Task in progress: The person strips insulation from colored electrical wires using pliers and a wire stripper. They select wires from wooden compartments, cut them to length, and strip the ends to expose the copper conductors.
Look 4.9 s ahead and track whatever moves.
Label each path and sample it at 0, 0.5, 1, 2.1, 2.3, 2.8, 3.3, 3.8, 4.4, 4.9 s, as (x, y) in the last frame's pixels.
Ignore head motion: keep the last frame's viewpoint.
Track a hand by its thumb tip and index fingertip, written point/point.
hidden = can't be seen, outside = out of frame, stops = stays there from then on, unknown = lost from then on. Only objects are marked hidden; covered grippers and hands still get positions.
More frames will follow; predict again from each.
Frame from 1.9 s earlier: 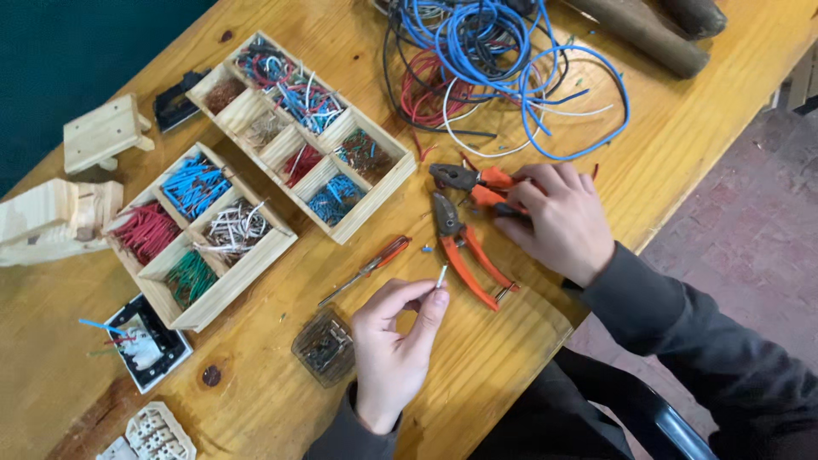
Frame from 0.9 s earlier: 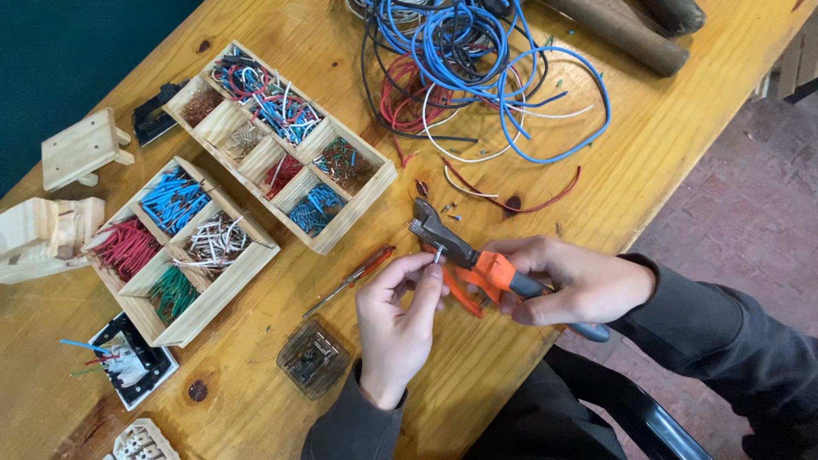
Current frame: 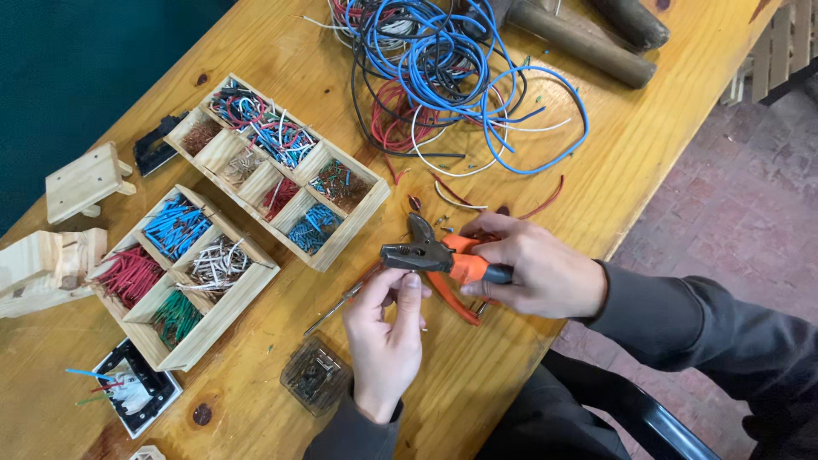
orange-handled combination pliers: (458, 259) (452, 267) (464, 230) (461, 239) (465, 260) (453, 274) (442, 273) (441, 276) (429, 283) (422, 284)
short white wire piece: (413, 272) (409, 280) (405, 280) (383, 271) (367, 284) (352, 335) (364, 332) (366, 330) (347, 342) (339, 344)
left hand: (411, 279)/(420, 273) (404, 281)/(419, 282) (399, 278)/(413, 273) (376, 284)/(379, 278) (354, 301)/(369, 279) (331, 345)/(354, 336) (344, 342)/(366, 333) (347, 338)/(367, 330) (327, 350)/(350, 336) (321, 354)/(341, 339)
right hand: (461, 291)/(471, 282) (462, 284)/(492, 285) (465, 269)/(487, 270) (468, 266)/(466, 245) (473, 279)/(485, 274) (447, 265)/(474, 270) (443, 246)/(453, 243) (429, 266)/(451, 252) (427, 260)/(450, 258) (419, 262)/(440, 258)

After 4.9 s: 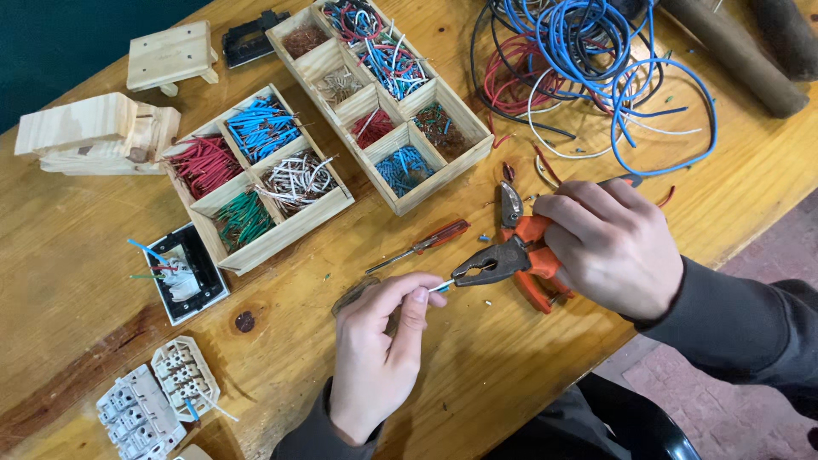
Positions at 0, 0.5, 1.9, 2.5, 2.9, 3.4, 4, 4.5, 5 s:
orange-handled combination pliers: (528, 252) (528, 255) (566, 196) (572, 192) stops
left hand: (422, 291)/(439, 283) (431, 291)/(439, 286) (269, 219)/(266, 224) (274, 239)/(277, 234) (246, 253)/(253, 232) (284, 254)/(276, 263) (295, 253)/(277, 267) (295, 258)/(274, 266) (283, 245)/(266, 271)
right hand: (535, 227)/(553, 230) (534, 225)/(556, 239) (567, 219)/(581, 210) (570, 208)/(593, 216) (465, 254)/(470, 245) (309, 264)/(323, 250) (364, 228)/(357, 225) (282, 228)/(277, 223) (219, 149)/(218, 154)

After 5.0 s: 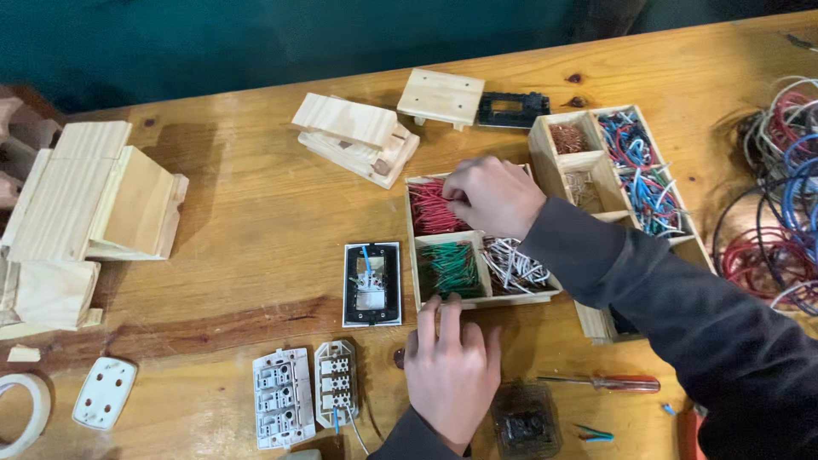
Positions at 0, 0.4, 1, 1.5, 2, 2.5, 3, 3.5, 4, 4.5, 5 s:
orange-handled combination pliers: (805, 425) (805, 425) (805, 425) (805, 425) (805, 425) (805, 425) (805, 425) (805, 425) (782, 421) outside outside
short red wire piece: hidden hidden hidden hidden (455, 244) (455, 258) (535, 363) (584, 411) outside outside outside
left hand: (494, 328)/(467, 342) (493, 334)/(467, 341) (490, 337)/(466, 341) (489, 333)/(466, 343) (494, 340)/(471, 338) (495, 335)/(472, 335) (541, 377)/(541, 357) (585, 402)/(576, 404) outside outside outside
right hand: (458, 202)/(452, 203) (456, 215)/(448, 200) (452, 200)/(458, 204) (455, 196)/(454, 204) (455, 247)/(460, 261) (457, 263)/(458, 275) (532, 372)/(539, 367) outside outside/(800, 455) outside outside

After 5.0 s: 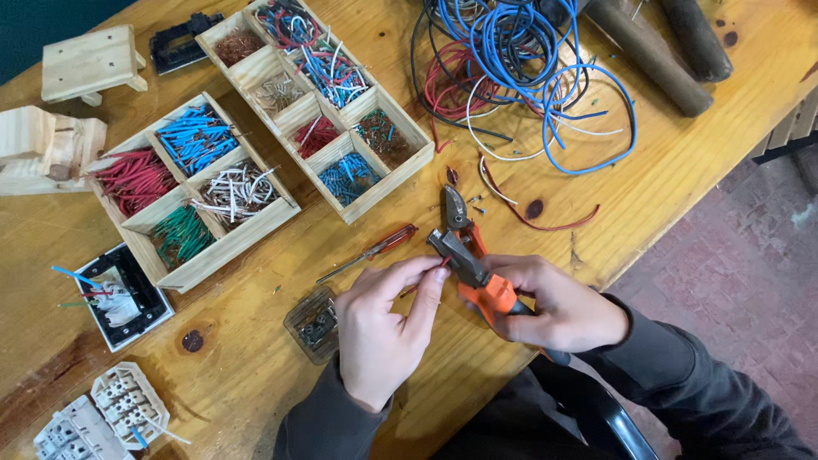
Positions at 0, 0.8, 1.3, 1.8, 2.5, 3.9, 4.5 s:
orange-handled combination pliers: (487, 286) (476, 275) (487, 275) (482, 274) (487, 236) (443, 315) (381, 291)
short red wire piece: (444, 263) (432, 266) (446, 269) (436, 265) (432, 266) (321, 336) (281, 357)
left hand: (438, 274)/(439, 263) (428, 273)/(433, 263) (438, 276)/(443, 266) (435, 271)/(442, 272) (422, 272)/(439, 280) (316, 338)/(321, 336) (285, 352)/(297, 346)
right hand: (492, 320)/(478, 316) (479, 310)/(471, 295) (460, 310)/(493, 300) (471, 302)/(492, 299) (490, 262)/(468, 260) (440, 330)/(465, 326) (395, 283)/(401, 284)

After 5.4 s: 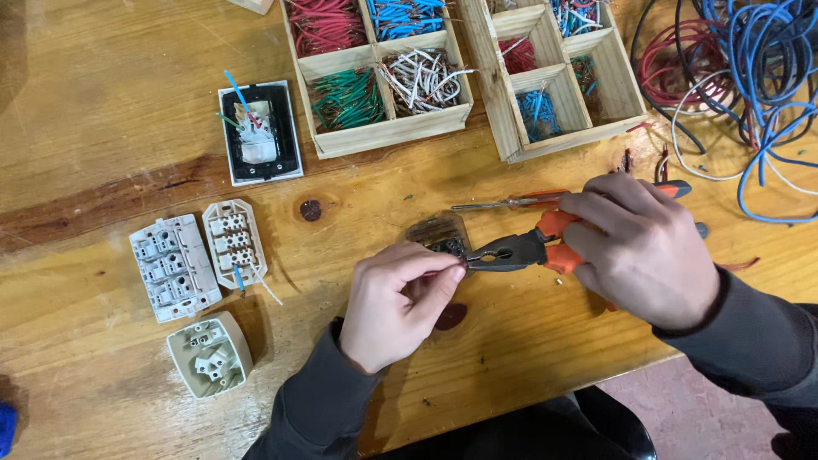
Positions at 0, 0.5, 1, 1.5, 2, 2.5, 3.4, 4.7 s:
short red wire piece: (454, 266) (461, 271) (456, 269) (456, 271) (421, 275) (446, 268) (433, 270) (424, 273)
right hand: (575, 236)/(578, 240) (577, 238)/(578, 238) (564, 229)/(572, 237) (554, 237)/(575, 238) (554, 227)/(570, 236) (561, 237)/(568, 238) (558, 235)/(569, 234) (569, 233)/(573, 237)

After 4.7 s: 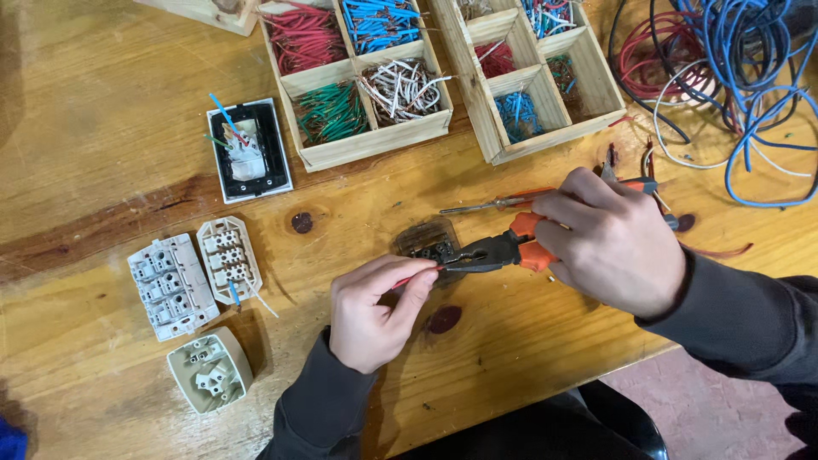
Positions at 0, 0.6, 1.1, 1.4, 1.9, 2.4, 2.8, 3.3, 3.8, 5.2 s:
short red wire piece: (412, 277) (434, 271) (435, 266) (440, 273) (421, 266) (429, 278) (425, 275) (425, 276) (427, 279) (432, 274)
left hand: (432, 273)/(435, 266) (429, 272)/(436, 273) (424, 265)/(431, 264) (438, 277)/(438, 278) (422, 266)/(421, 264) (434, 276)/(436, 276) (427, 272)/(429, 272) (431, 275)/(431, 275) (426, 276)/(434, 283) (436, 277)/(435, 269)
right hand: (554, 230)/(557, 233) (530, 239)/(552, 234) (546, 241)/(556, 238) (562, 246)/(562, 246) (563, 236)/(565, 236) (547, 231)/(549, 238) (524, 238)/(538, 240) (521, 233)/(540, 236) (529, 227)/(524, 234) (529, 232)/(520, 231)

